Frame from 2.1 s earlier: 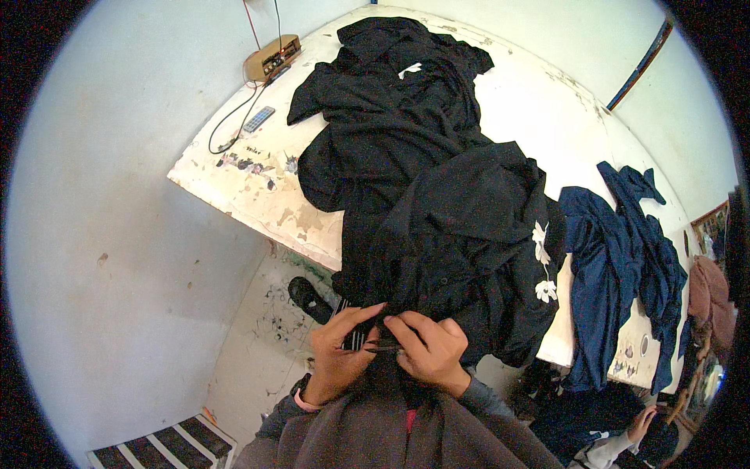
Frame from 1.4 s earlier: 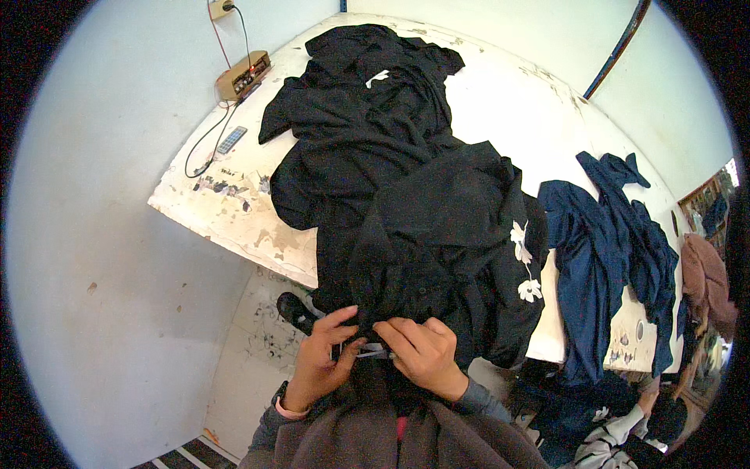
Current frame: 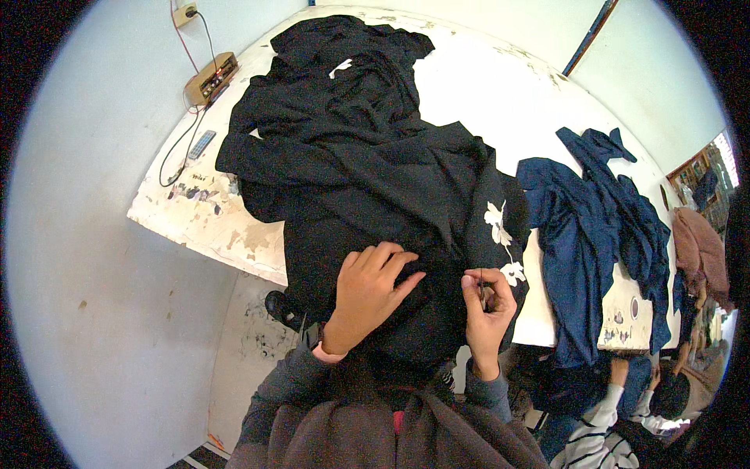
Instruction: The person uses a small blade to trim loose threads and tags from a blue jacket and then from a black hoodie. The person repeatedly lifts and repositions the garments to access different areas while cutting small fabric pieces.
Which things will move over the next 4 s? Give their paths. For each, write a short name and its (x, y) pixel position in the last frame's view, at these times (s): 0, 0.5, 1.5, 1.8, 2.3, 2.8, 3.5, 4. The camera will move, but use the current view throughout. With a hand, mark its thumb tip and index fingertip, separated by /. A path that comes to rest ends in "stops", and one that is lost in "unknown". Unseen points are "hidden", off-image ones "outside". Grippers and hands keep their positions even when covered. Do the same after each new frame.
black garment with white flowers: (387, 223) (387, 219) (386, 224) (350, 231) (345, 219) (343, 214) (352, 220) (356, 216)
small thread snips: (485, 295) (486, 295) (542, 303) (542, 282) (418, 289) (407, 300) (454, 281) (404, 290)
left hand: (417, 276)/(410, 261) (396, 269)/(393, 268) (245, 235)/(239, 214) (153, 296)/(143, 290) (363, 270)/(358, 255) (361, 252)/(359, 250) (335, 267)/(319, 236) (397, 348)/(395, 325)
right hand: (464, 277)/(469, 275) (465, 279)/(468, 278) (536, 291)/(508, 294) (523, 270)/(511, 267) (420, 290)/(409, 265) (410, 296)/(406, 270) (454, 279)/(454, 260) (401, 293)/(389, 269)

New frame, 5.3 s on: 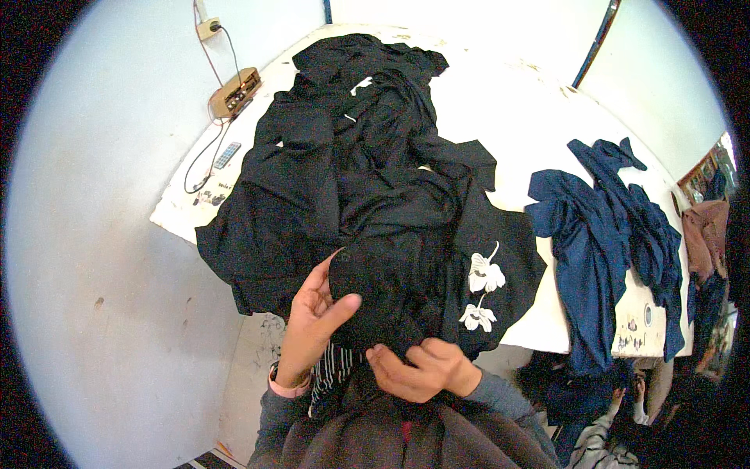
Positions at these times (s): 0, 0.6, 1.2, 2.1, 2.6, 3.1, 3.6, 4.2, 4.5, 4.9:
small thread snips: hidden (425, 305) (421, 327) (405, 369) (417, 326) (424, 317) (458, 311) (453, 321) (425, 317) (420, 313)
left hand: (354, 297)/(342, 254) (374, 302)/(393, 290) (368, 292)/(389, 275) (407, 328)/(403, 311) (376, 304)/(377, 298) (367, 310)/(375, 280) (399, 317)/(383, 270) (377, 310)/(369, 267) (382, 313)/(373, 263) (385, 314)/(376, 264)
right hand: (383, 359)/(374, 362) (414, 316)/(426, 297) (404, 330)/(412, 304) (408, 356)/(401, 336) (410, 330)/(422, 308) (415, 322)/(425, 304) (426, 296)/(430, 298) (423, 319)/(435, 304) (410, 321)/(422, 304) (410, 317)/(420, 301)

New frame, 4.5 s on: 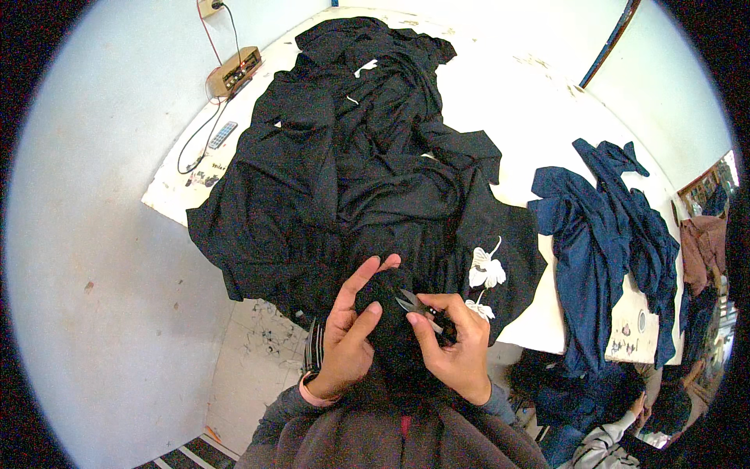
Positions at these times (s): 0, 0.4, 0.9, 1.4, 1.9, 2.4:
small thread snips: (424, 312) (420, 308) (426, 301) (428, 295) (405, 315) (473, 296)
left hand: (380, 307)/(372, 253) (383, 308)/(376, 254) (388, 308)/(366, 250) (393, 308)/(360, 249) (395, 315)/(362, 253) (400, 312)/(363, 249)
right hand: (409, 315)/(421, 299) (409, 312)/(421, 296) (413, 302)/(427, 288) (415, 294)/(426, 285) (411, 312)/(401, 290) (428, 284)/(433, 273)

